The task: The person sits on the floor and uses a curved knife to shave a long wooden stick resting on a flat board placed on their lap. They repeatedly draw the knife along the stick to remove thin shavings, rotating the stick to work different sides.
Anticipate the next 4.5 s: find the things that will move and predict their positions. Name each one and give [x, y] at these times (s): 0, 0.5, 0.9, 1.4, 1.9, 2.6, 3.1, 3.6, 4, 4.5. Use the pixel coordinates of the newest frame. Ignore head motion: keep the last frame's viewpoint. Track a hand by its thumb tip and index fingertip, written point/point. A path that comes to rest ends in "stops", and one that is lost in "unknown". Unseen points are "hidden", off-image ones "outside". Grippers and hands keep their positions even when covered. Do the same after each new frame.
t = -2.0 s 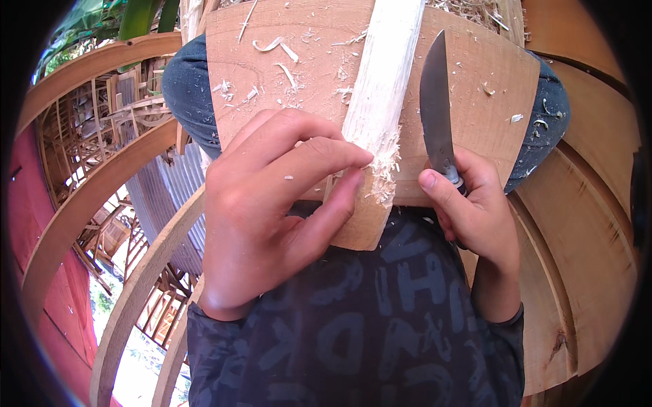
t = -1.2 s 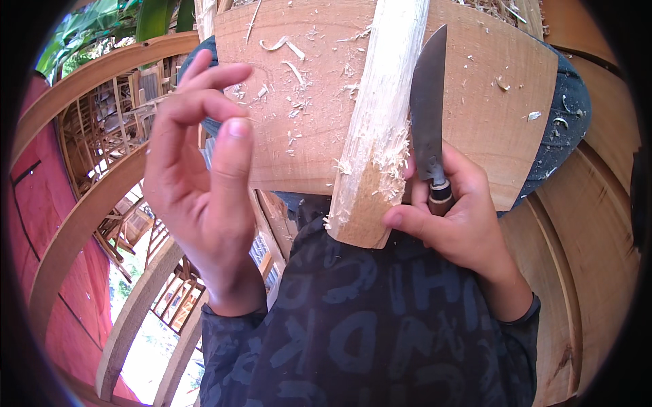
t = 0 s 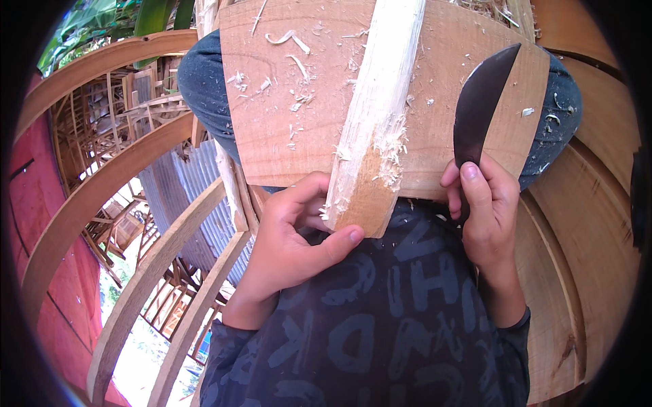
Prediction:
curved knife: [473, 124] [468, 110] [315, 188] [334, 177] [344, 191] [378, 168] [462, 71] [344, 212] [361, 181] [470, 115]
long wooden stick: [380, 107] [318, 73] [326, 76] [345, 82] [341, 89] [342, 89] [340, 85] [350, 89] stops
left hand: [362, 231]/[352, 189] [306, 194]/[266, 172] [324, 196]/[267, 150] [336, 199]/[287, 161] [337, 208]/[289, 173] [341, 204]/[288, 170] [342, 201]/[288, 167] [331, 192]/[290, 165] [349, 202]/[289, 158] [349, 191]/[286, 166]
right hand: [464, 161]/[446, 177] [464, 133]/[462, 142] [330, 214]/[361, 194] [362, 199]/[395, 184] [367, 213]/[404, 200] [397, 185]/[432, 188] [464, 113]/[479, 140] [363, 234]/[402, 215] [379, 202]/[421, 185] [458, 158]/[482, 173]

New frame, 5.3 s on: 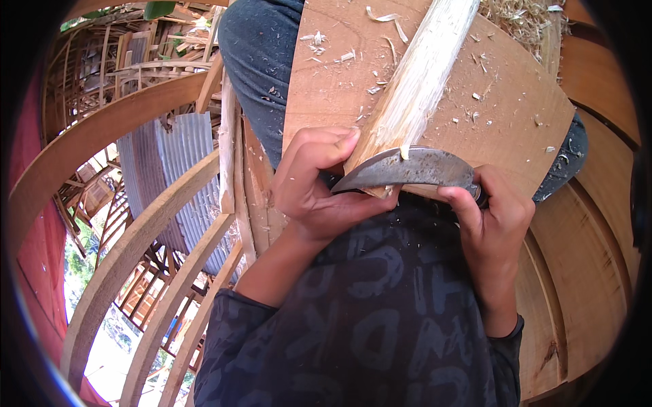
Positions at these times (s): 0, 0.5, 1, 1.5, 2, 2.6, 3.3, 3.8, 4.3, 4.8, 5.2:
curved knife: [416, 166] [472, 152] [420, 164] [437, 147] [574, 128] [414, 170] [490, 151] [433, 159] [556, 103] [510, 116] [449, 157]
long wooden stick: [420, 86] [418, 94] [425, 87] [429, 80] [431, 87] [429, 92] [413, 94] [427, 90] [400, 71] [426, 37] [433, 36]
left hand: [401, 181]/[353, 138] [407, 189]/[357, 149] [406, 194]/[360, 137] [394, 174]/[363, 143] [401, 178]/[357, 144] [393, 179]/[360, 149] [394, 190]/[351, 153] [394, 182]/[358, 158] [375, 188]/[326, 159] [401, 211]/[326, 132] [397, 195]/[316, 161]
right hand: [432, 191]/[470, 185] [477, 192]/[497, 210] [435, 187]/[475, 186] [447, 170]/[487, 181] [567, 151]/[553, 188] [439, 198]/[471, 209] [485, 191]/[497, 207] [442, 183]/[485, 197] [550, 128]/[544, 176] [501, 145]/[500, 169] [456, 186]/[478, 201]

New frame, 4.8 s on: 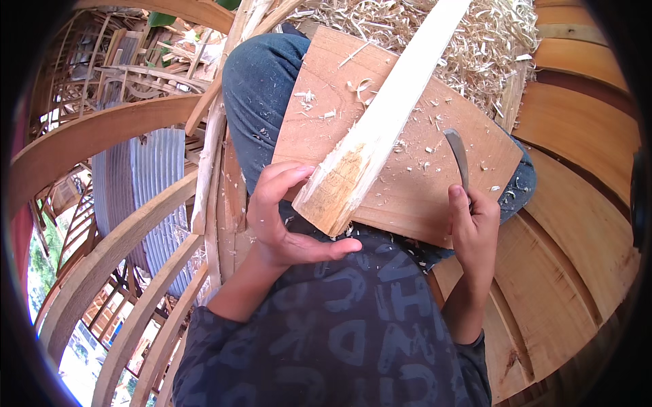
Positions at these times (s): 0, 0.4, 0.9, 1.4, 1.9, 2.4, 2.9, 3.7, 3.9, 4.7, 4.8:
curved knife: [461, 163] [404, 196] [381, 191] [394, 148] [390, 152] [385, 169] [393, 161] [447, 135] [416, 145] [393, 194] [389, 204]
long wooden stick: [395, 102] [401, 101] [399, 109] [418, 57] [441, 18] [417, 52] [414, 70] [404, 89] [409, 100] [420, 117] [413, 121]
left hand: [362, 237]/[309, 171] [359, 225]/[301, 194] [360, 227]/[299, 209] [388, 187]/[347, 96] [370, 162]/[348, 100] [358, 182]/[328, 140] [366, 184]/[333, 142] [357, 210]/[319, 171] [359, 227]/[324, 186] [372, 246]/[363, 219] [368, 248]/[358, 220]
right hand: [450, 187]/[449, 206] [408, 219]/[427, 232] [393, 208]/[426, 223] [403, 173]/[423, 197] [400, 173]/[419, 199] [398, 192]/[415, 213] [402, 182]/[433, 203] [442, 167]/[449, 194] [398, 182]/[395, 181] [392, 221]/[398, 223] [395, 229]/[410, 233]

